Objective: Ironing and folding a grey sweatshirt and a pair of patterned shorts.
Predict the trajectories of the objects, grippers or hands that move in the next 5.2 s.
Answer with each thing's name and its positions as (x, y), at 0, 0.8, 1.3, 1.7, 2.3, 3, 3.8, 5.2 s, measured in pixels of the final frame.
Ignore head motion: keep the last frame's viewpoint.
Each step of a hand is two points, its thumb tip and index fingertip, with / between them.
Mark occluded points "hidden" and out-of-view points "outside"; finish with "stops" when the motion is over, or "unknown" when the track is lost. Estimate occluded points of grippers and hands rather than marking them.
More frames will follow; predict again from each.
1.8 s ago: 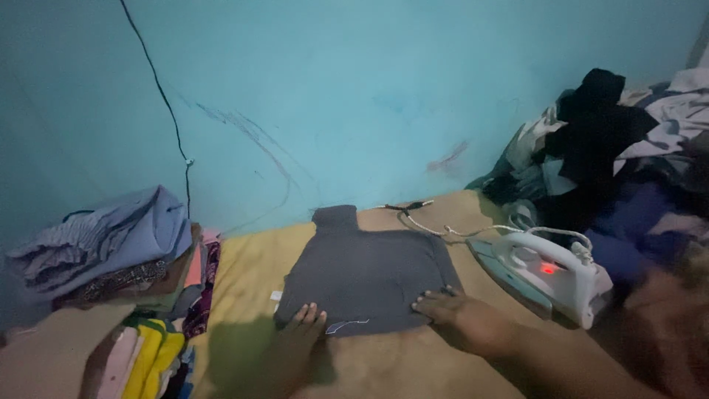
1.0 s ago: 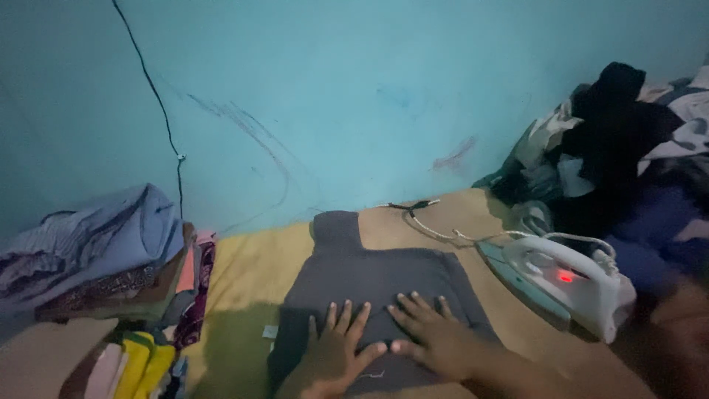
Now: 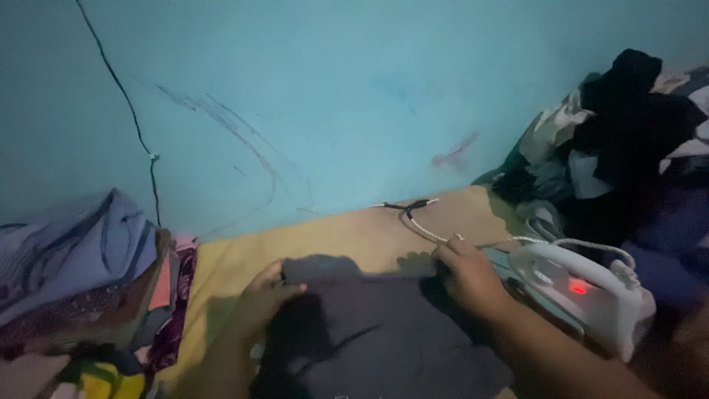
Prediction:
grey Mickey Mouse sweatshirt: (371, 332) (367, 366) (357, 365) (354, 375) (362, 370) (379, 369) (405, 361) (462, 377)
left hand: (303, 284)/(305, 265) (306, 362)/(292, 342) (303, 354)/(302, 333) (299, 361)/(309, 342) (305, 337)/(298, 331) (326, 352)/(295, 323) (329, 329)/(336, 319) (454, 380)/(429, 314)
right hand: (450, 270)/(437, 256) (407, 358)/(405, 312) (347, 279)/(347, 280) (328, 316)/(321, 308) (422, 318)/(415, 290) (346, 367)/(373, 316) outside/(365, 330) (430, 338)/(438, 304)

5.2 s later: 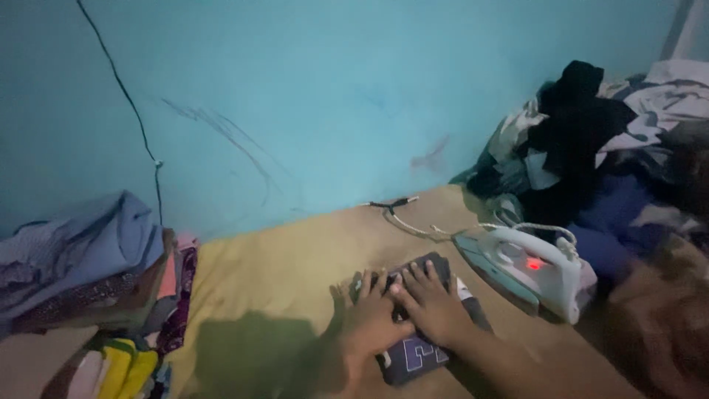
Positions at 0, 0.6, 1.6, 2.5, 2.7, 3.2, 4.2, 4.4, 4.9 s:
grey Mickey Mouse sweatshirt: (423, 327) (421, 311) (394, 326) outside outside outside outside stops
white electric iron: (528, 270) (528, 270) (528, 270) (528, 270) (528, 270) (528, 270) (528, 270) (528, 270) (506, 259)
left hand: (415, 327)/(397, 280) (417, 355)/(387, 280) (356, 316)/(354, 327) outside outside outside outside (156, 280)/(121, 253) (334, 283)/(301, 261)
right hand: (397, 298)/(405, 274) (419, 299)/(424, 262) (445, 309)/(440, 319) outside outside outside (167, 335)/(191, 273) (304, 277)/(313, 231) (474, 247)/(482, 211)

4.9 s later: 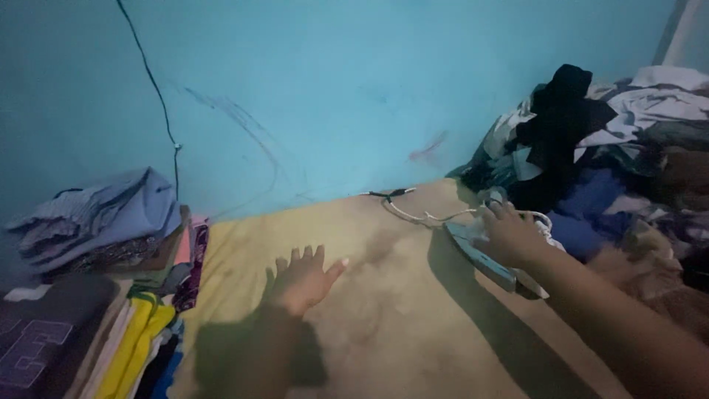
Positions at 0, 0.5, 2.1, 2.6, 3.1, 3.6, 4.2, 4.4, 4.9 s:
white electric iron: (501, 253) (495, 246) (440, 170) stops
black dinosaur-patterned shorts: hidden hidden hidden (611, 178) (623, 179) (571, 193) (458, 210) (424, 207) (369, 260)
left hand: (346, 260)/(318, 242) (342, 284)/(314, 272) unknown
right hand: (473, 242)/(483, 211) (494, 228)/(495, 211) (486, 200)/(490, 187) (624, 188)/(624, 164) (614, 207)/(604, 191) (606, 204)/(604, 184) (533, 235)/(522, 181) (454, 233)/(446, 205) (375, 210)/(371, 212)

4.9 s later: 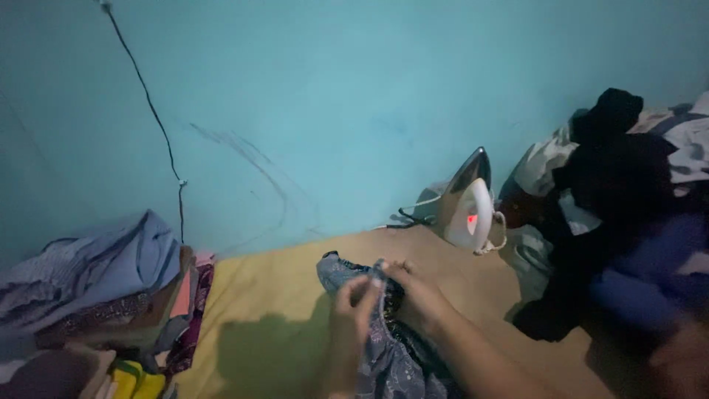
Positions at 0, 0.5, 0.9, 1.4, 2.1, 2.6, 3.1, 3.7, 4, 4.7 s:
black dinosaur-patterned shorts: (382, 327) (383, 342) (375, 355) (382, 356) (385, 358) (386, 345) (408, 301) (371, 316) (408, 311) (361, 292)
left hand: (375, 283)/(362, 279) (371, 303)/(361, 313) (347, 299)/(355, 302) (345, 317)/(346, 312) (335, 299)/(364, 304) (375, 314)/(385, 298) (325, 312)/(332, 317) (300, 279)/(336, 277) (359, 288)/(398, 286) (273, 273)/(304, 268)
right hand: (389, 267)/(384, 268) (391, 289)/(385, 283) (375, 317)/(368, 284) (384, 321)/(379, 303) (401, 304)/(400, 299) (393, 290)/(385, 283) (502, 224)/(494, 221) (445, 262)/(449, 261) (395, 288)/(383, 295) (426, 255)/(420, 248)

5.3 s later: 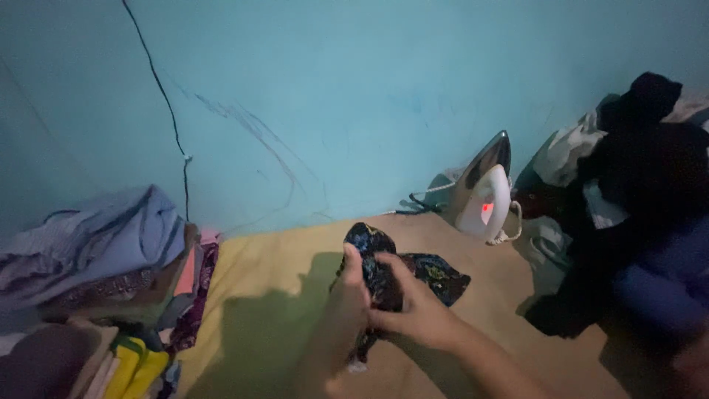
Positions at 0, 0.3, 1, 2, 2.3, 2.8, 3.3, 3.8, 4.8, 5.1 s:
black dinosaur-patterned shorts: (393, 277) (422, 313) outside (453, 332) (420, 289) (409, 301) outside outside outside (371, 331)
left hand: (338, 250)/(371, 279) (367, 287)/(348, 277) (386, 184)/(369, 169) (293, 171)/(264, 156) (286, 138)/(259, 138) (263, 128)/(287, 127) (420, 131)/(417, 138) (377, 122)/(354, 106) (301, 145)/(280, 144) (243, 193)/(233, 191)
right hand: (376, 309)/(376, 256) (453, 243)/(448, 208) (443, 226)/(424, 192) (505, 108)/(512, 96) (516, 76)/(514, 62) (501, 92)/(499, 89) (414, 152)/(426, 150) (390, 261)/(430, 182) (413, 289)/(418, 285) (451, 262)/(453, 252)

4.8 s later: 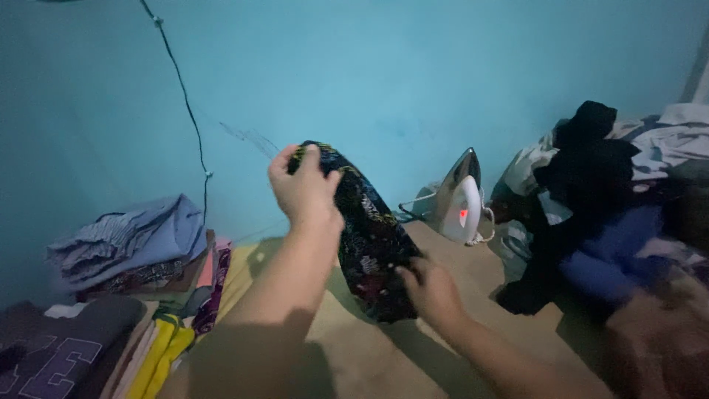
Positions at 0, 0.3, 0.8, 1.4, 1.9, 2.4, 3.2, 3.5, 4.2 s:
white electric iron: (460, 199) (460, 199) (460, 199) (460, 199) (460, 199) (460, 199) (460, 199) (460, 199) (394, 275)
black dinosaur-patterned shorts: (368, 238) (360, 240) (348, 228) (361, 269) (374, 267) (365, 272) (365, 269) (359, 271) (359, 271)
left hand: (311, 149)/(295, 149) (261, 192)/(252, 191) (272, 256)/(268, 254) (284, 318)/(283, 324) (324, 286)/(309, 297) (303, 279)/(289, 286) (330, 298)/(313, 280) (330, 299)/(310, 281) (314, 294)/(306, 279)
right hand: (403, 271)/(407, 269) (434, 247)/(436, 240) (456, 247)/(452, 245) (453, 310)/(446, 300) (447, 305)/(458, 313) (432, 257)/(438, 255) (412, 279)/(420, 254) (465, 231)/(482, 224) (381, 264)/(386, 251)

